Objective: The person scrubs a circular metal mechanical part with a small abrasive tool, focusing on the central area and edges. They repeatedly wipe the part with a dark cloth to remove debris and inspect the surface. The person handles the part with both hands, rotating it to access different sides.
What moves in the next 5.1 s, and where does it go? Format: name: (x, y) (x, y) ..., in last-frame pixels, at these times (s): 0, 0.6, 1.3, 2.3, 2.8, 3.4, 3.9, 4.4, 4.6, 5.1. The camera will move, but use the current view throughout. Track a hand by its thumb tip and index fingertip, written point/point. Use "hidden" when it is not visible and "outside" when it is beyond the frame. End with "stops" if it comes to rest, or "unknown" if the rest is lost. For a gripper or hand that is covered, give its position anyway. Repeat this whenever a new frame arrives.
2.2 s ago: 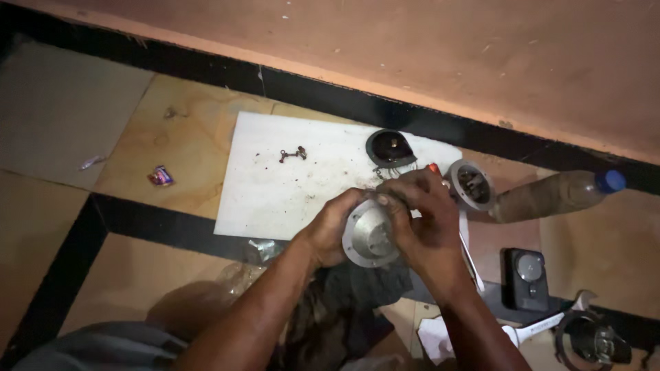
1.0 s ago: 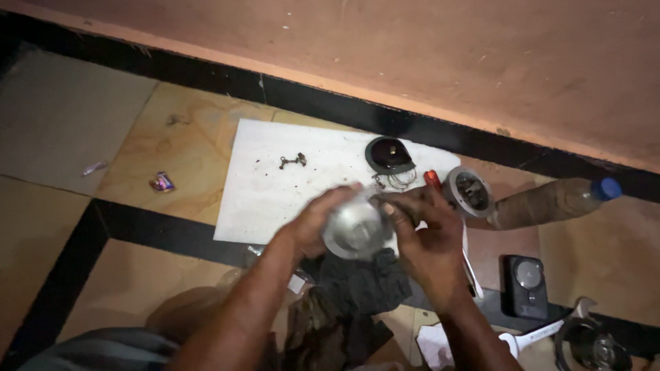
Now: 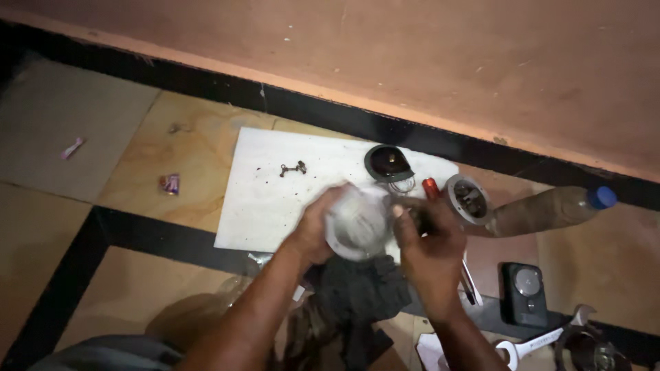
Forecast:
round silver metal flanged cover: (359, 223) (359, 236) (352, 218) (347, 223) (346, 203) (356, 209) (333, 194) (332, 193) (343, 201) (332, 194)
small dark abrasive strip: (395, 209) (390, 204) (400, 206) (386, 212) (383, 207) (381, 215) (352, 238) (348, 247) (369, 224) (364, 227)
left hand: (340, 177)/(370, 188) (349, 186)/(370, 197) (331, 176)/(376, 196) (346, 186)/(376, 212) (315, 171)/(360, 170) (319, 183)/(356, 161) (296, 181)/(331, 152) (298, 178)/(334, 150) (305, 181)/(343, 154) (300, 171)/(342, 152)
right hand: (395, 210)/(399, 201) (389, 212)/(389, 204) (401, 211)/(397, 206) (389, 219)/(384, 205) (383, 214)/(383, 197) (359, 253)/(393, 182) (339, 273)/(377, 194) (334, 278)/(373, 197) (342, 258)/(386, 189) (350, 264)/(377, 193)

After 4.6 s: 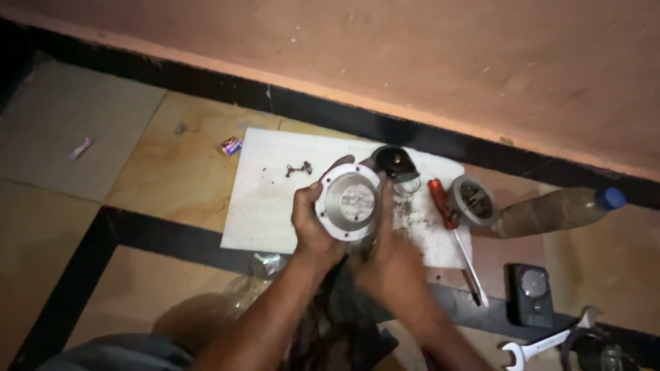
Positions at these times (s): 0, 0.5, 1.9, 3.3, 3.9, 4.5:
round silver metal flanged cover: (350, 202) (338, 195) (341, 197) (348, 201) (344, 200) (366, 223)
small dark abrasive strip: (375, 225) (370, 228) (358, 229) (343, 242) (335, 247) (395, 208)
left hand: (312, 182)/(349, 155) (306, 172)/(348, 153) (297, 159)/(353, 157) (321, 177)/(356, 167) (319, 176)/(347, 167) (354, 174)/(397, 187)
right hand: (348, 258)/(392, 190) (356, 265)/(383, 193) (353, 242)/(349, 200) (339, 296)/(348, 206) (339, 307)/(349, 215) (401, 214)/(399, 201)

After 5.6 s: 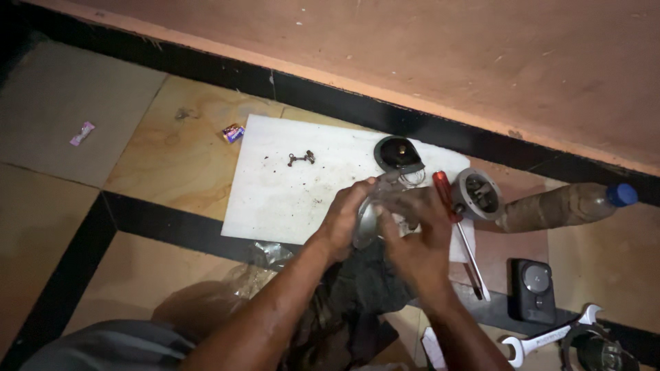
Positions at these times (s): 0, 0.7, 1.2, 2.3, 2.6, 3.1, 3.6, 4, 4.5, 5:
left hand: (368, 184)/(394, 180) (372, 184)/(395, 186) (359, 173)/(397, 183) (363, 176)/(391, 186) (364, 176)/(389, 185) (360, 174)/(396, 180) (355, 175)/(390, 186) (362, 176)/(388, 185) (363, 179)/(391, 188) (356, 173)/(393, 176)
right hand: (382, 206)/(387, 192) (388, 204)/(394, 195) (377, 220)/(372, 213) (378, 209)/(382, 202) (377, 209)/(380, 201) (390, 202)/(389, 194) (384, 204)/(386, 197) (384, 207)/(387, 199) (386, 200)/(389, 197) (387, 198)/(387, 196)

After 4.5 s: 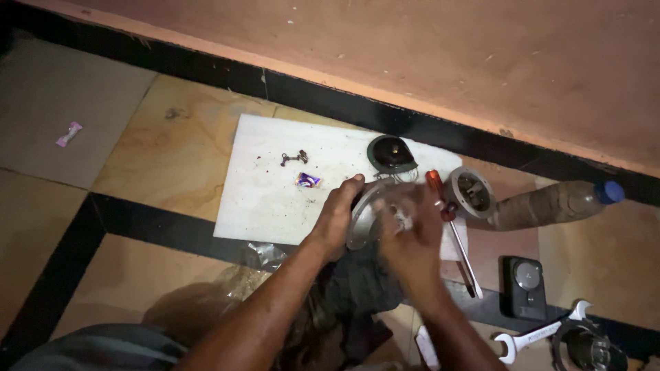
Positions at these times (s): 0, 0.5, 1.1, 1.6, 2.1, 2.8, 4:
small dark abrasive strip: (386, 194) (391, 182) (394, 183) (380, 187) (394, 185) (384, 186) (384, 187)
left hand: (356, 176)/(384, 185) (348, 170)/(385, 173) (350, 167)/(384, 171) (364, 179)/(404, 169) (354, 183)/(395, 164) (363, 181)/(395, 173) (358, 182)/(393, 172)
right hand: (378, 197)/(382, 194) (380, 195)/(379, 193) (383, 192)/(383, 194) (381, 205)/(382, 193) (389, 195)/(390, 190) (386, 209)/(377, 194) (385, 195)/(382, 185)

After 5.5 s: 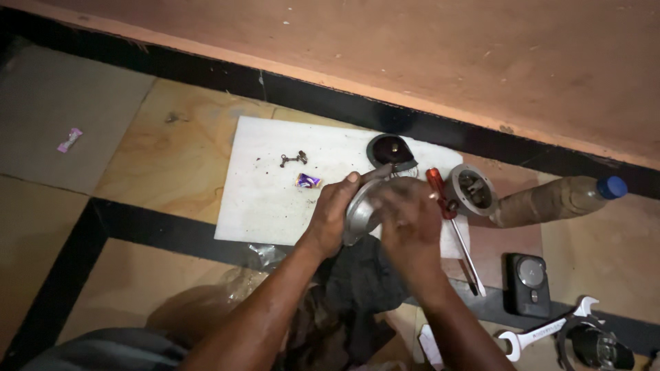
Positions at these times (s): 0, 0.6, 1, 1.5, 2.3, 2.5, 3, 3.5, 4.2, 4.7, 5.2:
small dark abrasive strip: (384, 193) (416, 199) (400, 187) (396, 197) (365, 206) (385, 201) (375, 201) (384, 200) (372, 206) stops
left hand: (352, 172)/(386, 172) (329, 163)/(375, 156) (330, 161)/(386, 169) (343, 168)/(386, 189) (334, 162)/(379, 181) (324, 160)/(379, 172) (324, 154)/(381, 174) (312, 147)/(375, 170) (331, 149)/(376, 184) (324, 146)/(382, 182) (322, 148)/(381, 182)
right hand: (382, 203)/(380, 193) (449, 176)/(431, 184) (397, 199)/(395, 185) (391, 201)/(386, 192) (380, 216)/(363, 204) (382, 202)/(378, 192) (378, 208)/(375, 196) (382, 207)/(379, 195) (375, 212)/(373, 201) stops

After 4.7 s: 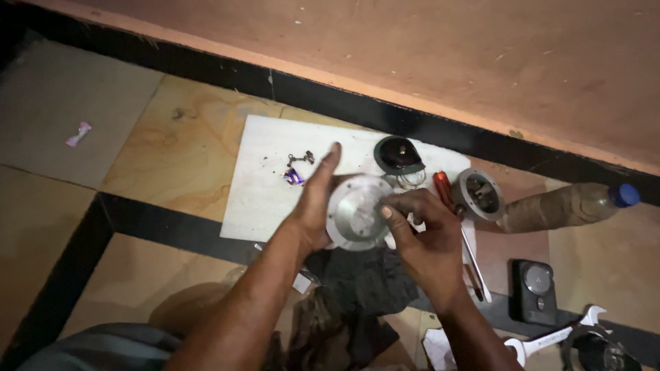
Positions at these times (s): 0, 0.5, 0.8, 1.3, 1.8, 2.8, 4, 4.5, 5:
round silver metal flanged cover: (360, 212) (364, 212) (365, 212) (370, 225) (366, 203) (364, 194) (360, 196) (365, 201) (381, 209)
small dark abrasive strip: (384, 206) (384, 207) (386, 205) (377, 208) (367, 210) (360, 219) (357, 225) (354, 222) (376, 209)
left hand: (334, 146)/(391, 185) (333, 148)/(391, 184) (333, 149)/(387, 184) (344, 148)/(391, 186) (318, 150)/(384, 165) (323, 155)/(379, 156) (319, 167)/(370, 167) (327, 162)/(384, 171) (349, 163)/(395, 176)
right hand: (384, 213)/(385, 202) (386, 214)/(386, 205) (388, 213)/(387, 204) (384, 215)/(382, 204) (370, 215)/(369, 204) (363, 224)/(367, 213) (359, 236)/(361, 228) (358, 233)/(356, 222) (377, 217)/(378, 213)

